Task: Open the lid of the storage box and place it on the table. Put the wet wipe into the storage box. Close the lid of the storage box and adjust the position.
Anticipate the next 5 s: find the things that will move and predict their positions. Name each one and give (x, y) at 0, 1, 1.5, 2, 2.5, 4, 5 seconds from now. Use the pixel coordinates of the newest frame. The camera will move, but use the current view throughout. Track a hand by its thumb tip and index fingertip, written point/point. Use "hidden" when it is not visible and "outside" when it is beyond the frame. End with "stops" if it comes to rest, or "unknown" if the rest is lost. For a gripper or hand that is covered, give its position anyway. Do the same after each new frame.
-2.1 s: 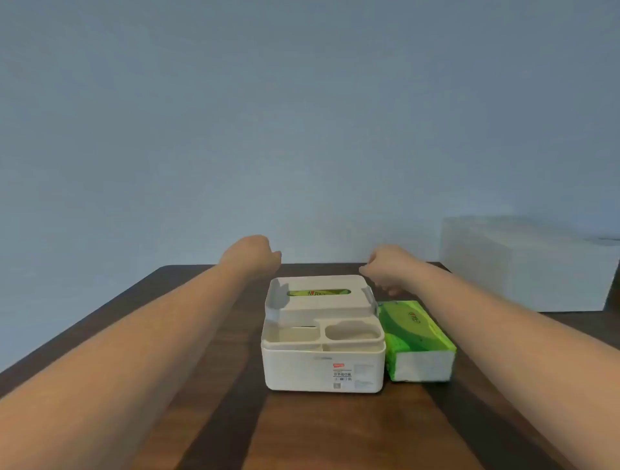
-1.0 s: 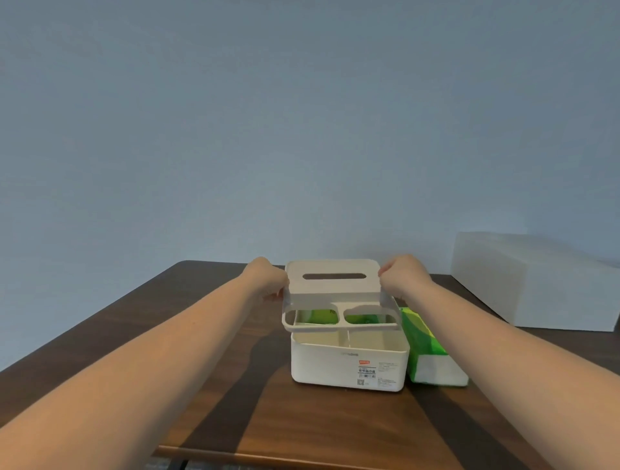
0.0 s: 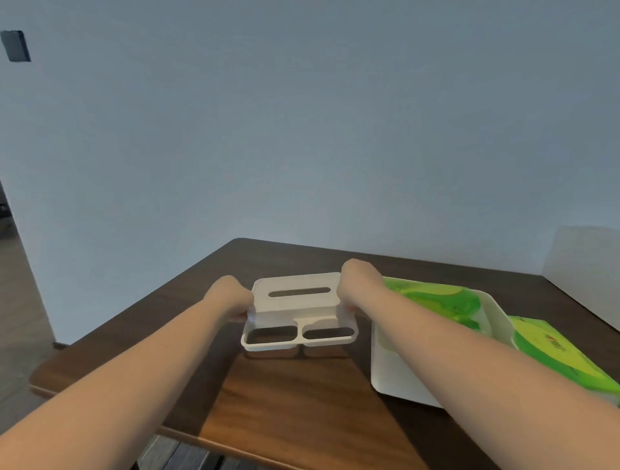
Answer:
white slotted box lid: (298, 310) (293, 323) (293, 323) (293, 323) (293, 323) (293, 323) (296, 297)
flat green wipe pack: (436, 303) (436, 303) (451, 313) (462, 260) (405, 244) (382, 281) (382, 281)
thick green wipe pack: (560, 355) (560, 355) (560, 355) (575, 383) (564, 310) (448, 304) (448, 304)
left hand: (246, 304)/(249, 308) (320, 270)/(316, 275) (421, 310)/(407, 284) (407, 241)/(407, 250) (363, 234)/(364, 236) (284, 275)/(277, 271) (256, 282)/(259, 289)
right hand: (350, 294)/(349, 290) (399, 257)/(387, 253) (521, 323)/(527, 311) (496, 348)/(526, 315) (519, 295)/(535, 262) (394, 272)/(388, 261) (332, 281)/(335, 271)

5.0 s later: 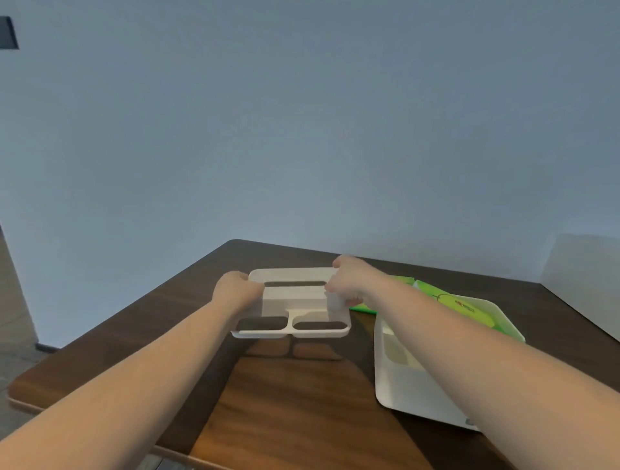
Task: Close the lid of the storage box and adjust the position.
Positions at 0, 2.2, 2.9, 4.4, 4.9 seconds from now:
white slotted box lid: (293, 301) (412, 320) (416, 310) (457, 299) (508, 279)
white storage box: (431, 373) (431, 373) (442, 379) (489, 353) (533, 309)
thick green wipe pack: (465, 310) (465, 310) (468, 320) (525, 299) (546, 264)
left hand: (254, 287)/(257, 294) (382, 298)/(382, 297) (389, 323)/(395, 320) (437, 304)/(455, 313) (494, 276)/(496, 287)
right hand: (334, 287)/(336, 276) (496, 319)/(490, 320) (526, 348)/(500, 341) (573, 349)/(556, 363) (602, 299)/(583, 301)

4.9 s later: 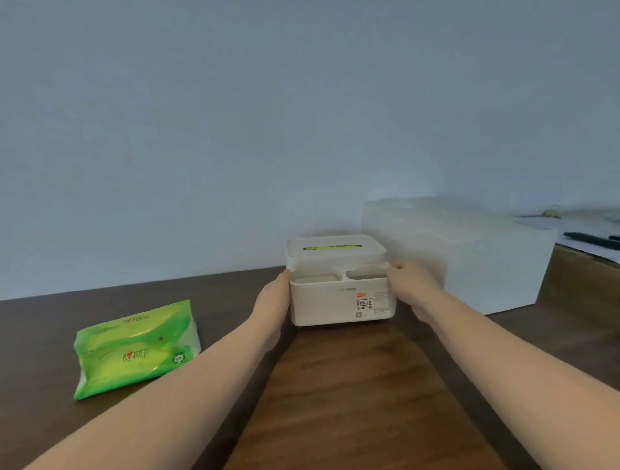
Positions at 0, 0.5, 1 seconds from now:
white slotted box lid: (336, 258) (344, 245) (342, 242)
white storage box: (342, 296) (348, 280) (347, 277)
thick green wipe pack: (332, 247) (339, 236) (338, 235)
left hand: (291, 273)/(304, 281) (301, 255)/(315, 264) (296, 267)/(312, 290)
right hand: (392, 270)/(379, 276) (391, 259)/(380, 263) (393, 258)/(392, 261)

